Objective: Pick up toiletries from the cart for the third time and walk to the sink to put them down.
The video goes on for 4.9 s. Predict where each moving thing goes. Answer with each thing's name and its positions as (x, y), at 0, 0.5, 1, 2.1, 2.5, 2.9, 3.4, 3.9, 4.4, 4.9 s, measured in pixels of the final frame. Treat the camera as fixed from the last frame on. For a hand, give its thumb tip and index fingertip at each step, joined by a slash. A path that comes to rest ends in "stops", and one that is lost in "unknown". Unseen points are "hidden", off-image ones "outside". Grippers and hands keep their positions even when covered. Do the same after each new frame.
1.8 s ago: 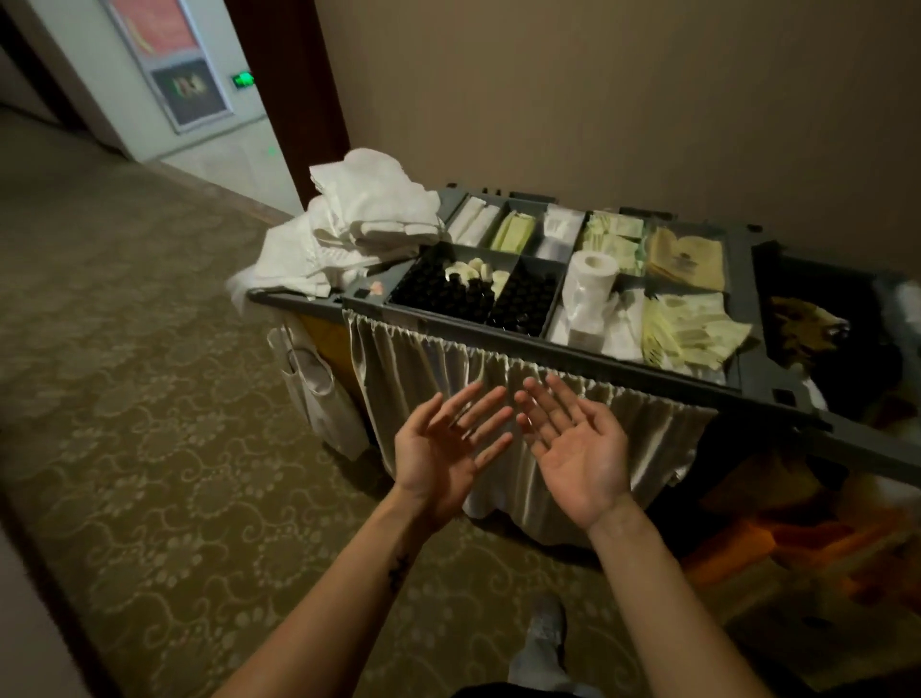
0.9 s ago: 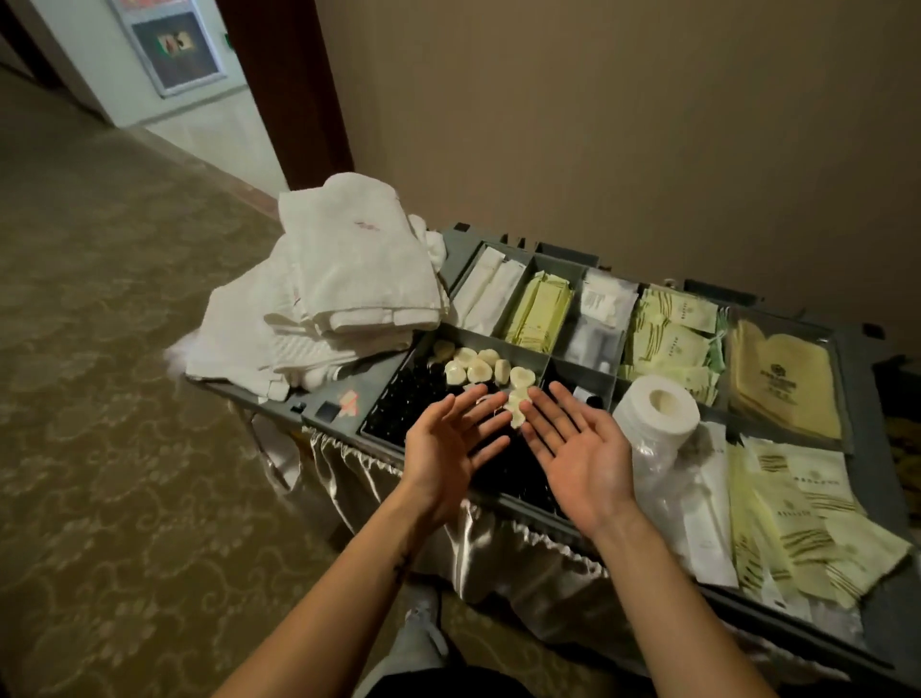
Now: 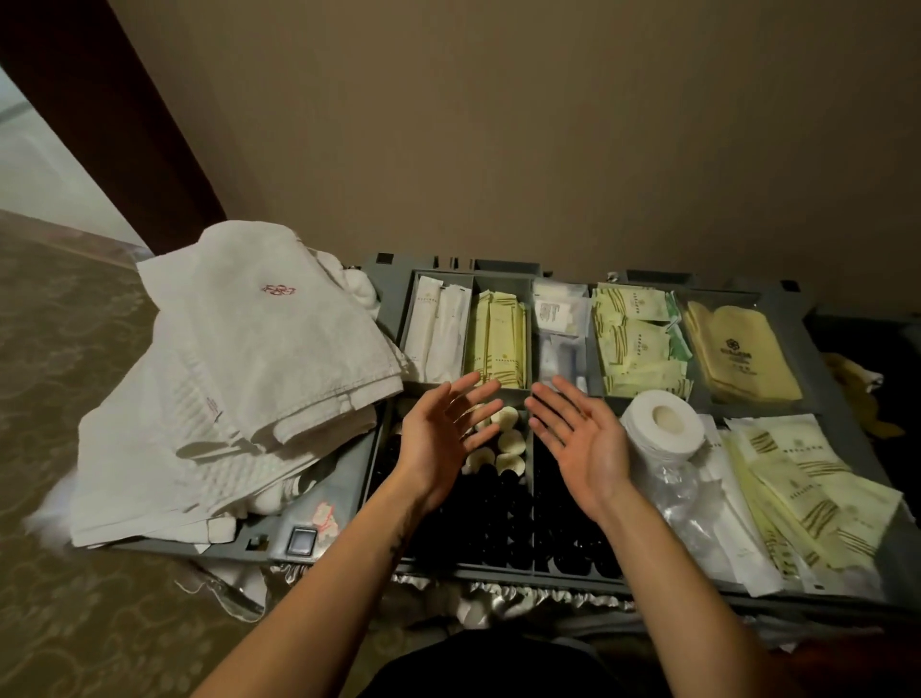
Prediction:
clear vanity kit packet with pink nail file: (558, 315) (558, 315) (558, 315) (558, 315) (558, 315) (555, 318) (513, 339) (455, 361) (453, 374) (449, 382)
left hand: (452, 386)/(484, 381) (499, 397)/(515, 389) (499, 408)/(513, 396) (536, 341)/(542, 330) (542, 329)/(543, 322) (536, 327)/(542, 323) (494, 316)/(505, 328) (445, 375)/(438, 372) (437, 385)/(430, 388) (426, 393)/(433, 387)
right hand: (575, 391)/(548, 379) (571, 408)/(559, 393) (555, 439)/(544, 419) (565, 345)/(554, 324) (563, 328)/(553, 305) (574, 309)/(565, 286) (538, 328)/(531, 328) (497, 401)/(487, 372) (482, 434)/(478, 411) (490, 437)/(489, 429)

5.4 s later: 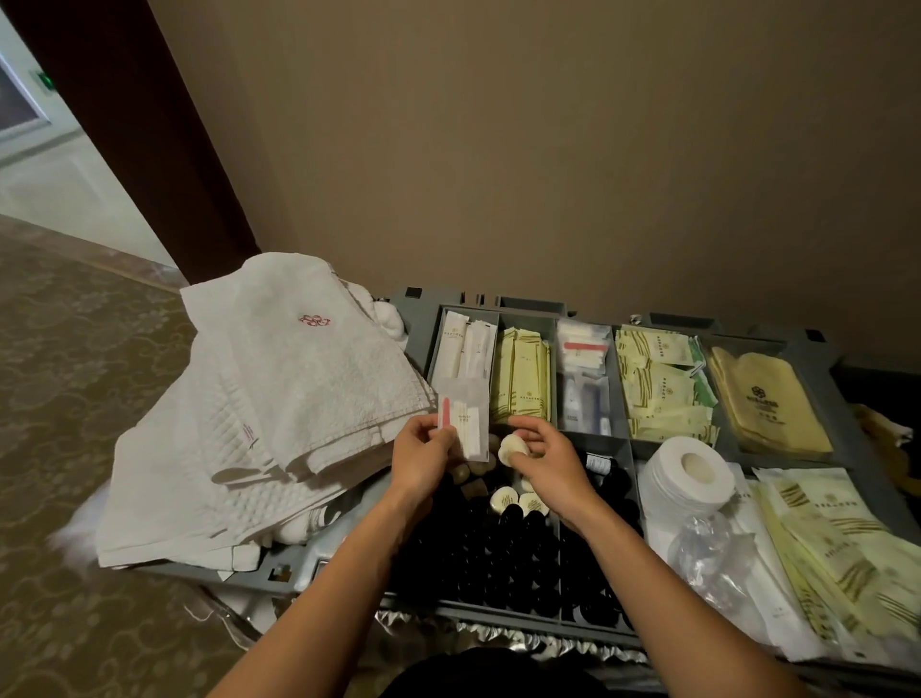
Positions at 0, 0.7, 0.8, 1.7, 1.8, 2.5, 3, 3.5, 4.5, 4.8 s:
clear vanity kit packet with pink nail file: (463, 419) (508, 433) (535, 443) outside outside hidden hidden hidden hidden hidden
small round wrapped soap: (512, 450) (562, 454) (591, 468) outside outside hidden hidden hidden hidden hidden
left hand: (450, 435)/(449, 429) (494, 449)/(495, 442) (516, 458)/(517, 450) outside outside unknown
right hand: (510, 458)/(507, 423) (565, 451)/(572, 427) (592, 461)/(597, 439) outside outside unknown

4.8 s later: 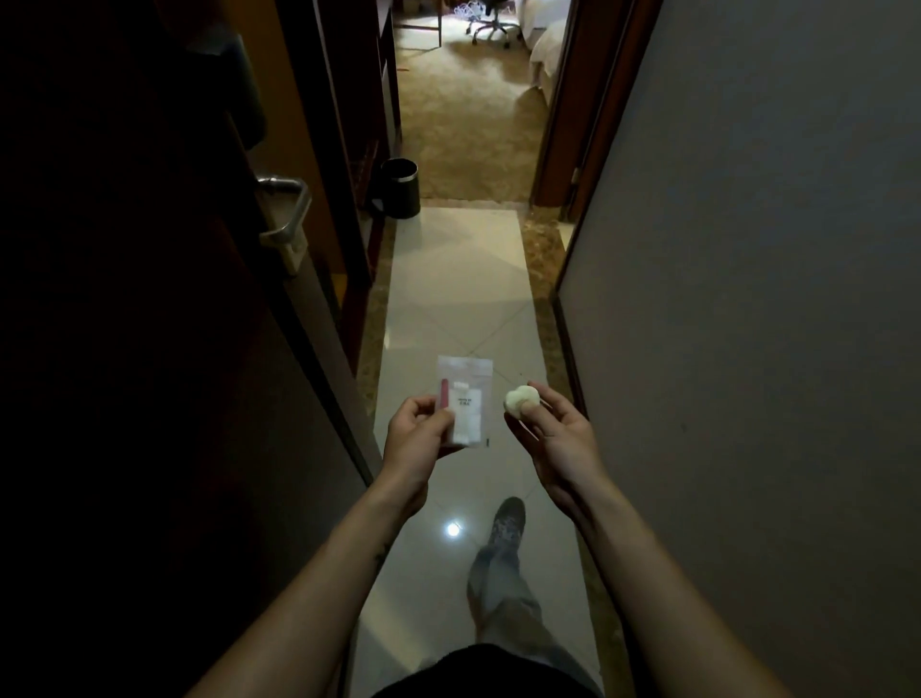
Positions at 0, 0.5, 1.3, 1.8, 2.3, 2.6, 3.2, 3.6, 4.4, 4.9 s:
clear vanity kit packet with pink nail file: (465, 402) (496, 235) (493, 106) (503, 64) (534, 34) (561, 32) (628, 21) (686, 31) (817, 60) (905, 64)
small round wrapped soap: (521, 400) (535, 235) (520, 109) (524, 69) (553, 38) (579, 35) (639, 19) (696, 34) (825, 69) (910, 75)
left hand: (449, 416)/(447, 406) (488, 236)/(486, 235) (486, 104)/(482, 107) (495, 64)/(495, 65) (530, 34)/(530, 33) (554, 34)/(556, 35) (622, 18)/(622, 23) (679, 31)/(681, 31) (810, 58)/(812, 62) (903, 60)/(905, 62)
right hand: (519, 407)/(524, 388) (536, 230)/(537, 222) (521, 104)/(521, 105) (524, 64)/(527, 69) (554, 34)/(553, 35) (579, 32)/(579, 36) (639, 15)/(639, 21) (696, 29)/(699, 37) (825, 64)/(829, 73) outside/(917, 77)

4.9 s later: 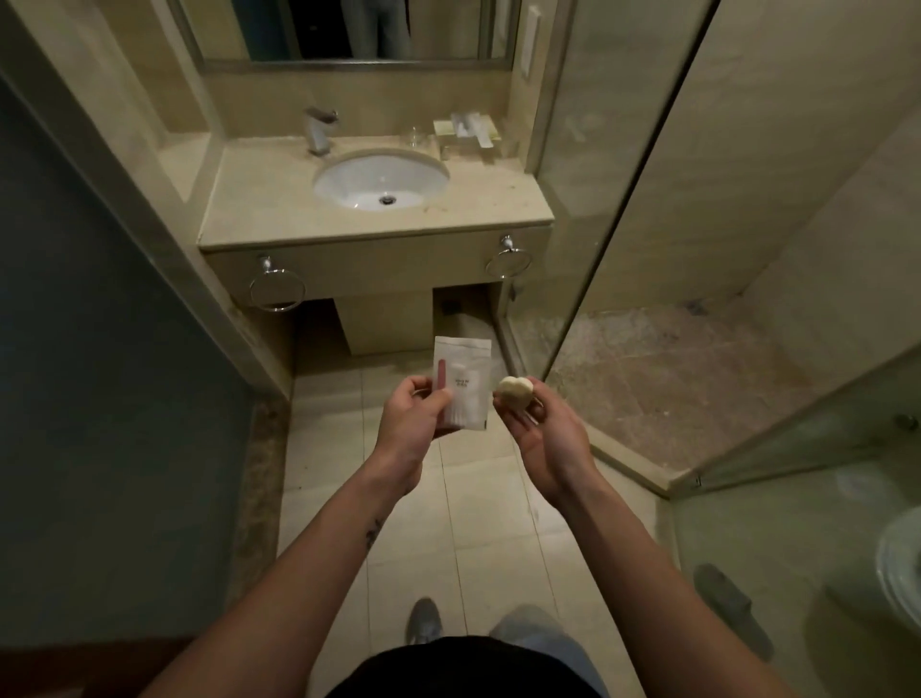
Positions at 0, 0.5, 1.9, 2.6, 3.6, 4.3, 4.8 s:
clear vanity kit packet with pink nail file: (462, 383) (484, 245) (402, 111) (392, 98) (386, 116) stops
small round wrapped soap: (514, 391) (516, 250) (426, 108) (416, 96) (410, 125) stops
left hand: (449, 381)/(444, 373) (476, 250)/(472, 249) (395, 117)/(395, 115) (387, 103)/(386, 102) (380, 121)/(380, 119) stops
right hand: (530, 376)/(516, 375) (521, 246)/(522, 243) (420, 110)/(426, 106) (411, 99)/(416, 94) (408, 128)/(412, 121) stops

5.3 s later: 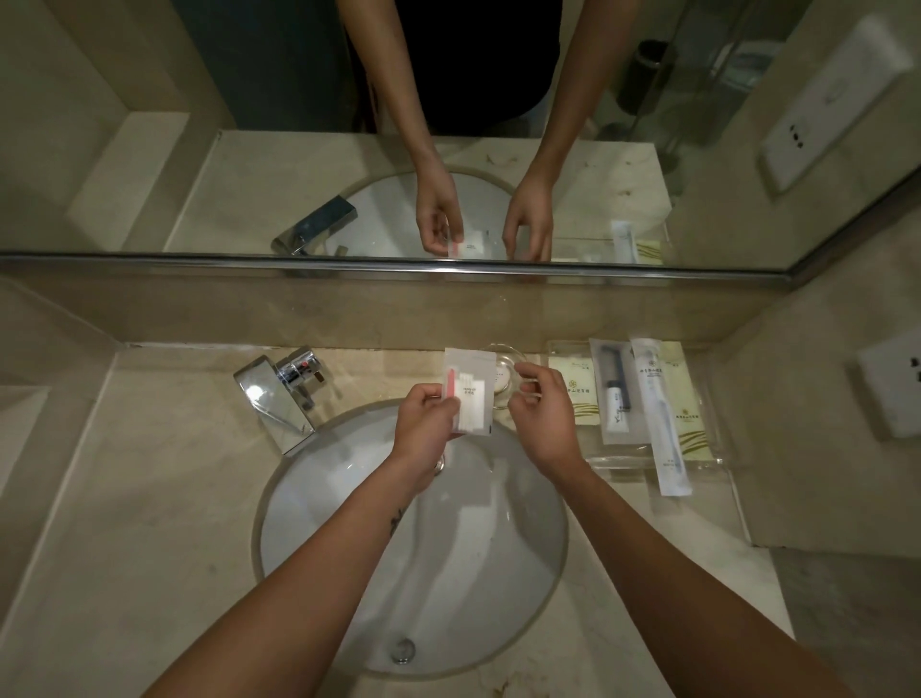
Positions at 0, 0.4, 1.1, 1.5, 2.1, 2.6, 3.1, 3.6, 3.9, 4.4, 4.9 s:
clear vanity kit packet with pink nail file: (469, 390) (554, 393) (678, 401) (693, 399) (704, 401) (707, 401) stops
left hand: (451, 407)/(451, 396) (542, 423)/(542, 411) (666, 421)/(673, 411) (680, 411)/(671, 395) (692, 428)/(703, 418) (701, 428)/(716, 417) (680, 455)/(695, 424) (680, 453)/(697, 423) (674, 452)/(695, 413) (685, 450)/(688, 398) (729, 529)/(752, 502)
right hand: (521, 396)/(518, 368) (577, 415)/(575, 393) (711, 435)/(725, 426) (724, 430)/(728, 410) (712, 441)/(716, 411) (711, 448)/(709, 410) (722, 455)/(716, 411) (724, 456)/(719, 407) (724, 458)/(724, 409) (715, 454)/(715, 407) (813, 567)/(829, 519)

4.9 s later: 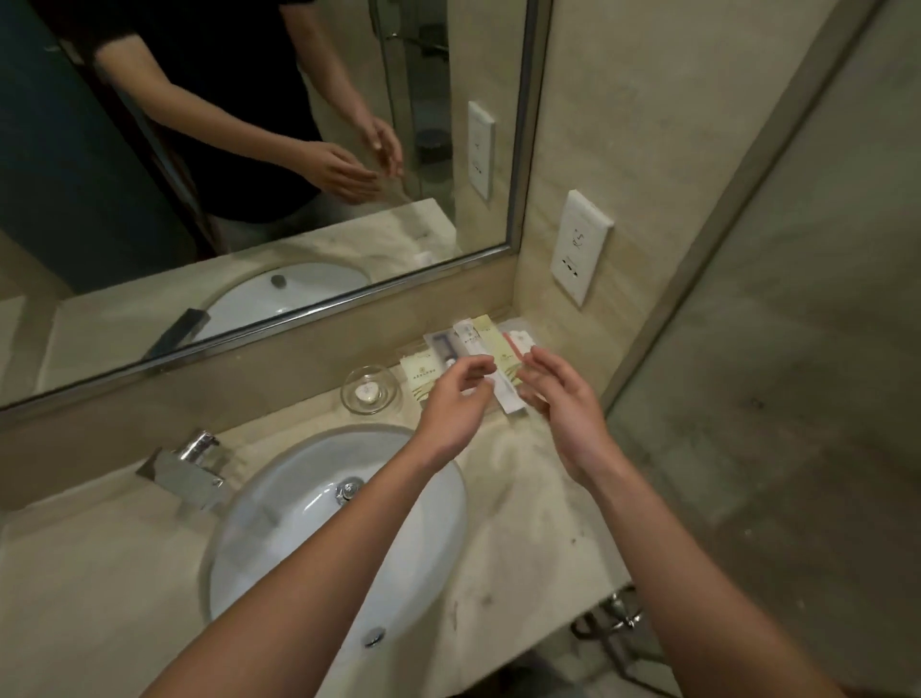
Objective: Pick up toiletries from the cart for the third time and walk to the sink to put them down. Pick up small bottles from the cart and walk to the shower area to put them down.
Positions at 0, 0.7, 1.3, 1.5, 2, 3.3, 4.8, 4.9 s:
left hand: (486, 385)/(494, 366) (671, 673)/(689, 644) unknown
right hand: (528, 382)/(528, 354) outside unknown

